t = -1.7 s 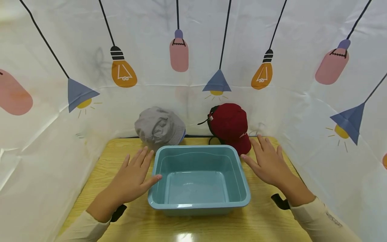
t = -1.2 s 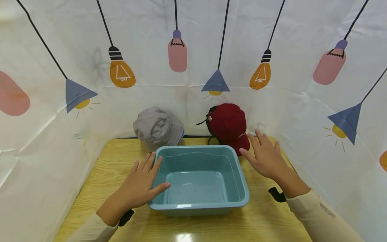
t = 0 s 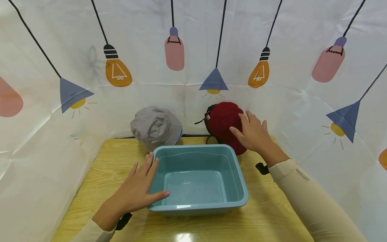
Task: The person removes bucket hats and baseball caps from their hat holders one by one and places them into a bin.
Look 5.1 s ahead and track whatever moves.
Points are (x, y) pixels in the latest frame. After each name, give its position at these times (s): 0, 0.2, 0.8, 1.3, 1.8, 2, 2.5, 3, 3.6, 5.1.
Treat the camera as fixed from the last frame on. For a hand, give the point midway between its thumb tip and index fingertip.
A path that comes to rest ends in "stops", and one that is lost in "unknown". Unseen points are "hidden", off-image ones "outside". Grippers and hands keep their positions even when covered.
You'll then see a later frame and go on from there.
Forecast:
right hand: (237, 120) (236, 118) (235, 113) (233, 111) (231, 110) (230, 110) (227, 111) (230, 110) (236, 108) (241, 95)

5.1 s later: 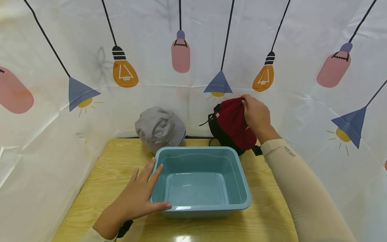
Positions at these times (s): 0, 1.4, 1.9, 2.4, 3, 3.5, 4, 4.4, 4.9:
dark red baseball cap: (235, 122) (237, 117) (235, 123) (231, 130) (225, 141) (216, 150) (208, 161) (206, 170) (201, 179)
right hand: (245, 98) (250, 88) (248, 94) (241, 104) (231, 116) (218, 126) (208, 138) (204, 149) (197, 158)

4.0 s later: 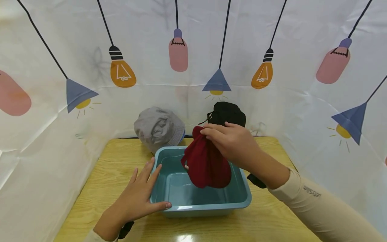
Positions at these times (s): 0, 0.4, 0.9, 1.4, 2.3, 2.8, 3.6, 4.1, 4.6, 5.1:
dark red baseball cap: (206, 160) (205, 169) (200, 179) (200, 183) (199, 189) (198, 192) (198, 193) (195, 193) (192, 195) (191, 196)
right hand: (206, 137) (202, 148) (196, 158) (193, 161) (183, 172) (181, 179) (183, 185) (187, 195) (189, 203) (188, 204)

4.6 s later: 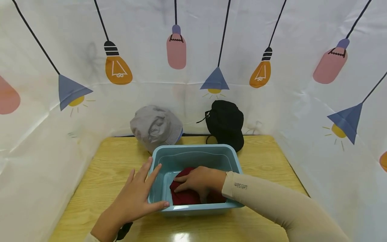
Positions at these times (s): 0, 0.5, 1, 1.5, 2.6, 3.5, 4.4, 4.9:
dark red baseball cap: (190, 195) (189, 196) (190, 196) (190, 196) (190, 195) (197, 187) stops
right hand: (187, 203) (187, 204) (184, 204) (184, 204) (185, 199) (182, 179) (191, 157) (201, 146)

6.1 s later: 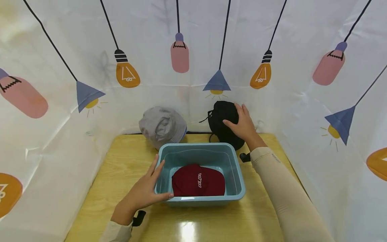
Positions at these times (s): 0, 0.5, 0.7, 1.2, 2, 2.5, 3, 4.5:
right hand: (231, 111) (229, 107) (227, 107) (228, 108) (231, 108) (232, 107) (234, 105) (237, 96)

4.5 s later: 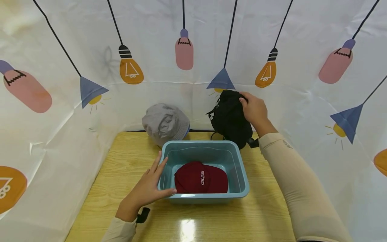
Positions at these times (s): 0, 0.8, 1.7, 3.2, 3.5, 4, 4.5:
black baseball cap: (231, 117) (233, 114) (236, 112) (230, 110) (225, 112) (223, 120) (219, 133)
right hand: (242, 94) (249, 90) (252, 87) (243, 83) (237, 86) (232, 94) (224, 109)

